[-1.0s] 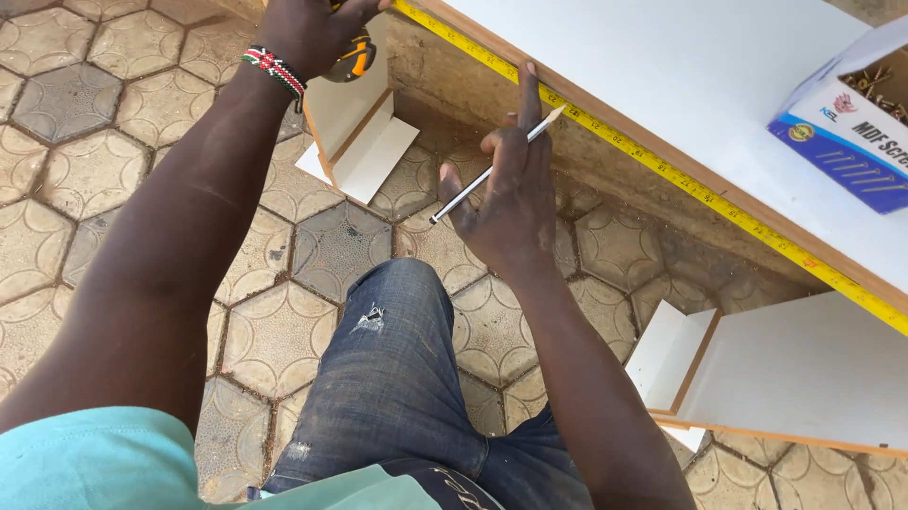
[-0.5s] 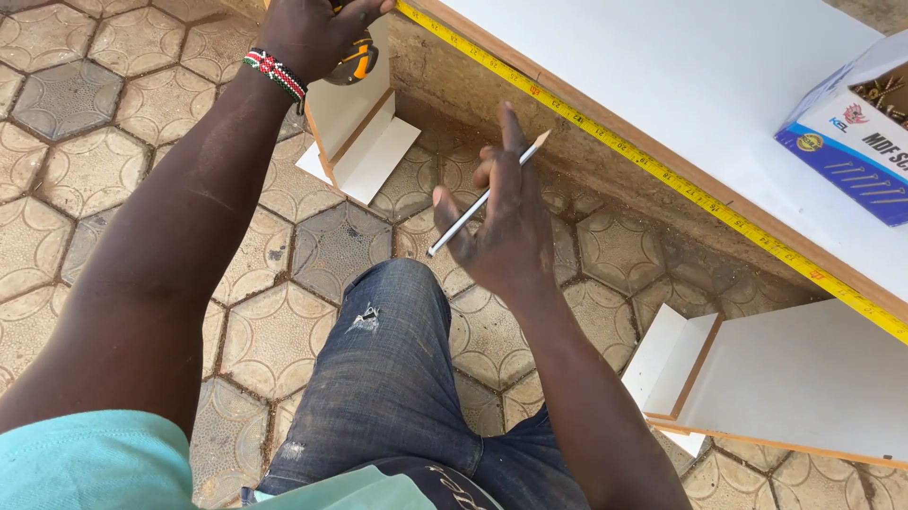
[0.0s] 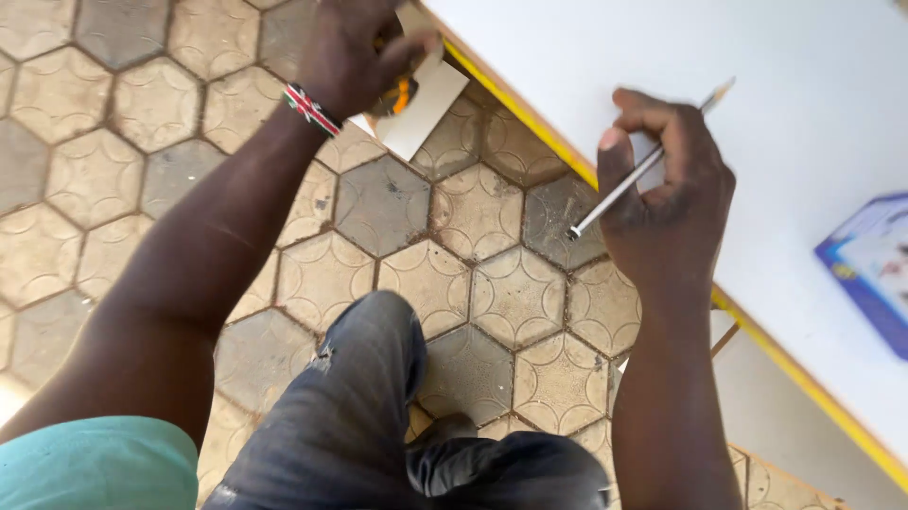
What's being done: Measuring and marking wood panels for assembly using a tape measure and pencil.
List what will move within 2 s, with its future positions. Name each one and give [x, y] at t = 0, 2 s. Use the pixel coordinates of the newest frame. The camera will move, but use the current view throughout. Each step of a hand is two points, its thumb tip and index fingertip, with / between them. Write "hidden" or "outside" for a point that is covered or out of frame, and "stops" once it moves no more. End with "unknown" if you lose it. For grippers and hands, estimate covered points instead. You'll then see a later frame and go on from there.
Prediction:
orange and black tape measure: [393, 93] outside
black and white striped pencil: [651, 159] [615, 166]
left hand: [438, 42]/outside outside
right hand: [612, 133]/[621, 128] [561, 161]/[625, 106]

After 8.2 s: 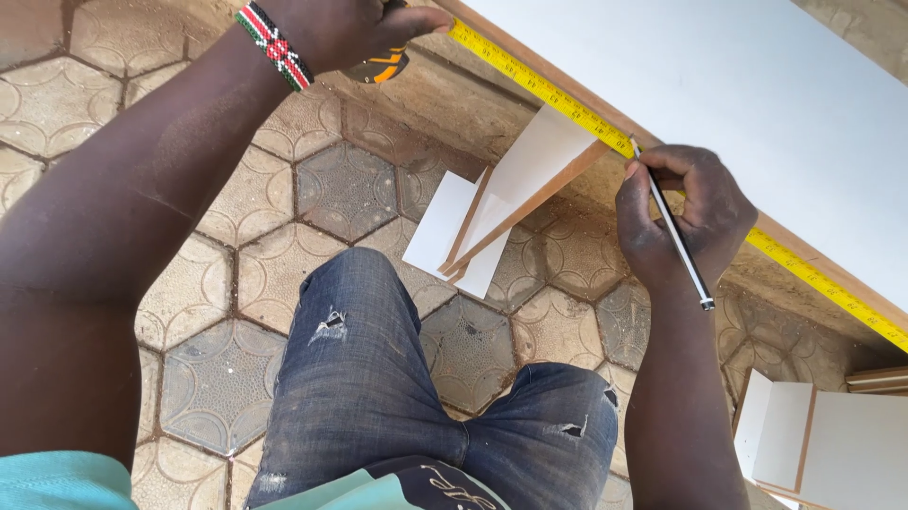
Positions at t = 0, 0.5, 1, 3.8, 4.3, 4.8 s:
orange and black tape measure: hidden [377, 65] [370, 60] outside [263, 6] [281, 10]
black and white striped pencil: [670, 222] [672, 227] [656, 170] [502, 62] [506, 65] [495, 76]
right hand: [643, 163]/[642, 161] [642, 165]/[644, 160] [617, 125]/[627, 96] [474, 36]/[474, 31] [476, 35]/[477, 31] [466, 43]/[471, 37]

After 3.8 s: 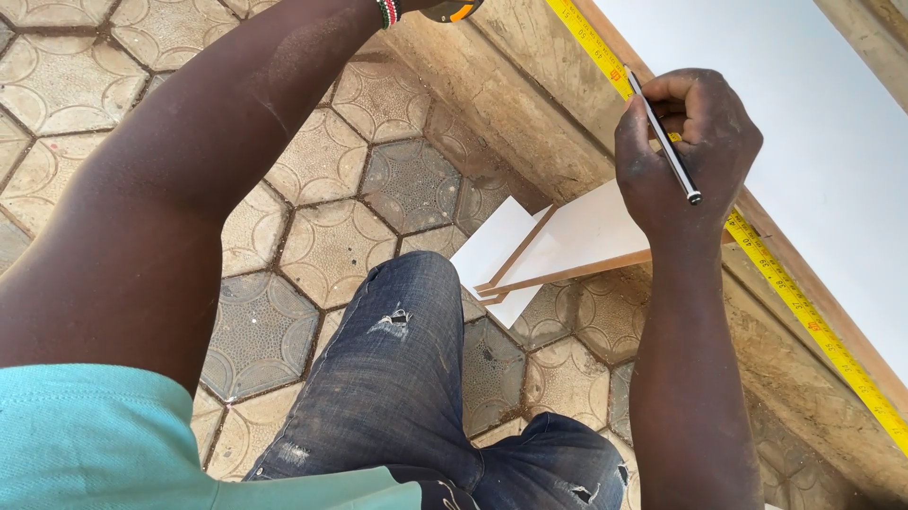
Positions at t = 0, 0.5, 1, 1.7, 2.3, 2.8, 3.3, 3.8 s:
orange and black tape measure: [451, 10] [447, 14] [445, 16] [445, 24] [374, 38] [303, 157] [303, 229] [408, 380]
black and white striped pencil: [661, 133] [662, 137] [649, 144] [648, 147] [686, 344] [757, 413] [659, 421] [549, 430]
right hand: [642, 102]/[647, 99] [643, 102]/[648, 99] [632, 106]/[641, 103] [633, 112]/[635, 112] [634, 340]/[639, 291] [789, 452]/[767, 419] unknown

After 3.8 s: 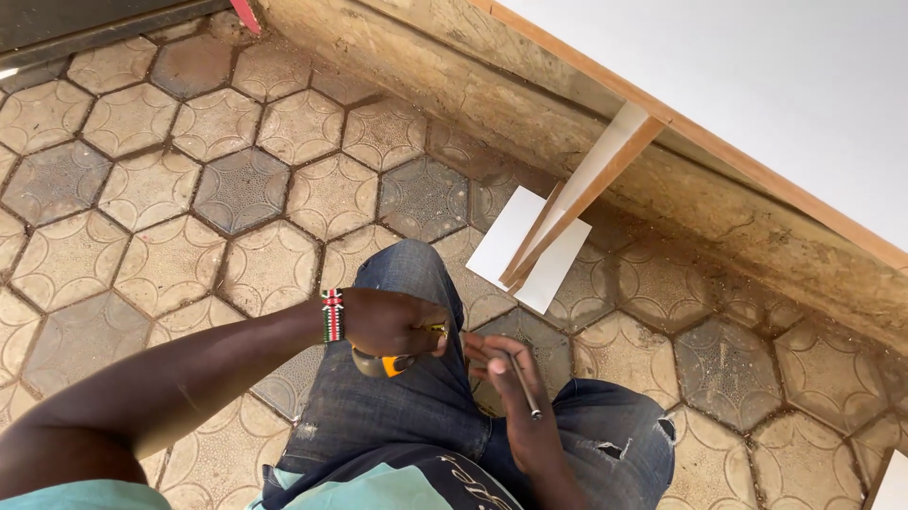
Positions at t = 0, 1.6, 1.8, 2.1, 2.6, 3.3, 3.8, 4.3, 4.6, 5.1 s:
orange and black tape measure: [386, 360] [725, 196] [732, 192] [725, 187] [734, 194] [736, 200] [727, 200] [717, 195] [712, 193] [677, 223]
black and white striped pencil: [524, 385] [738, 255] [742, 261] [737, 252] [748, 253] [757, 259] [764, 243] [768, 213] [765, 208] [725, 248]
left hand: [440, 343]/[429, 352] outside outside outside [507, 24]/[523, 49] [512, 30]/[520, 39] [502, 32]/[504, 37] [488, 24]/[493, 36] [488, 23]/[494, 34] [466, 24]/[486, 42]
right hand: [496, 363]/[482, 345] [683, 202]/[768, 157] [698, 197]/[767, 158] [693, 184]/[748, 156] [709, 203]/[753, 171] [712, 211]/[754, 179] [708, 216]/[748, 179] [702, 211]/[746, 176] [695, 213]/[740, 175] [658, 229]/[694, 193]

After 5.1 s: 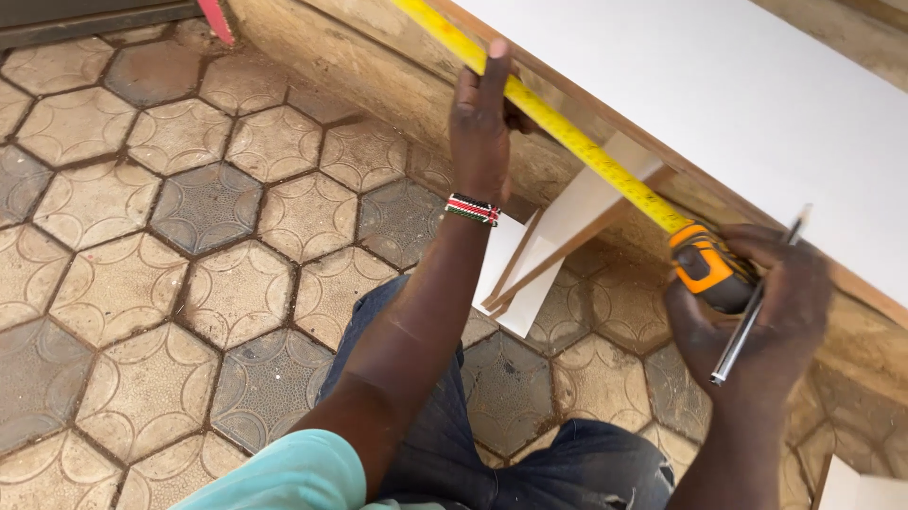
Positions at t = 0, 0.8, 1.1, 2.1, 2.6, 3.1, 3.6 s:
orange and black tape measure: [712, 269] [610, 374] [659, 368] [650, 42] [680, 30] stops
black and white striped pencil: [760, 295] [644, 398] [684, 400] [894, 301] outside hidden hidden
left hand: [505, 60]/[515, 78] [620, 313]/[630, 298] [624, 354]/[642, 341] [629, 74]/[664, 11] [643, 131]/[640, 34] outside outside
right hand: [687, 273]/[729, 240] [614, 366]/[619, 359] [638, 368]/[663, 364] [875, 280]/[886, 266] outside unknown

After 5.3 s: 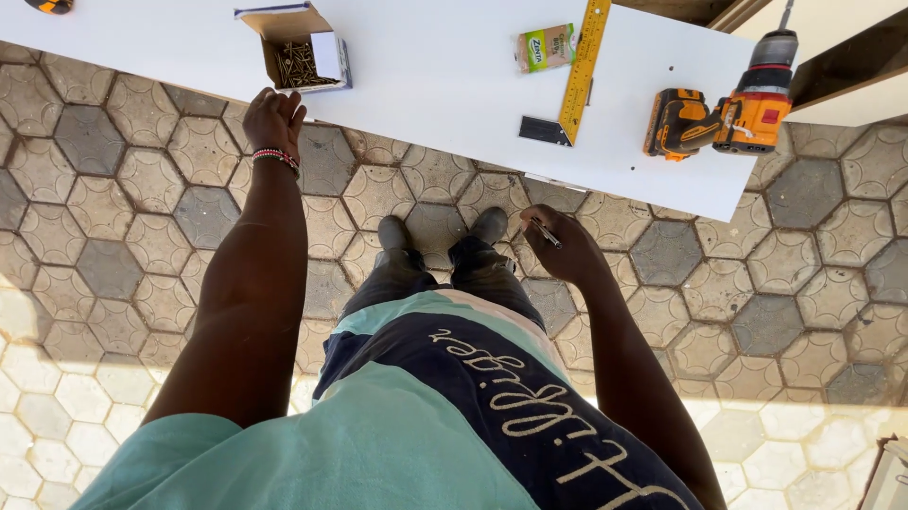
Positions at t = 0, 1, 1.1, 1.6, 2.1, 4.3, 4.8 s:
orange and black tape measure: [51, 4] outside outside [170, 137] [332, 306] [369, 153] [392, 162]
black and white striped pencil: [545, 232] [341, 277] [323, 280] [301, 278] [383, 309] [604, 236] [608, 235]
left hand: [275, 89]/[273, 89] [88, 23]/outside [92, 7]/outside [204, 152]/[193, 143] [350, 323]/[358, 288] [389, 111]/[379, 85] [409, 136]/[401, 128]
right hand: [529, 228]/[518, 218] [320, 254]/[335, 257] [301, 260]/[318, 264] [290, 257]/[292, 255] [355, 295]/[365, 286] [603, 215]/[607, 215] [606, 215]/[612, 215]

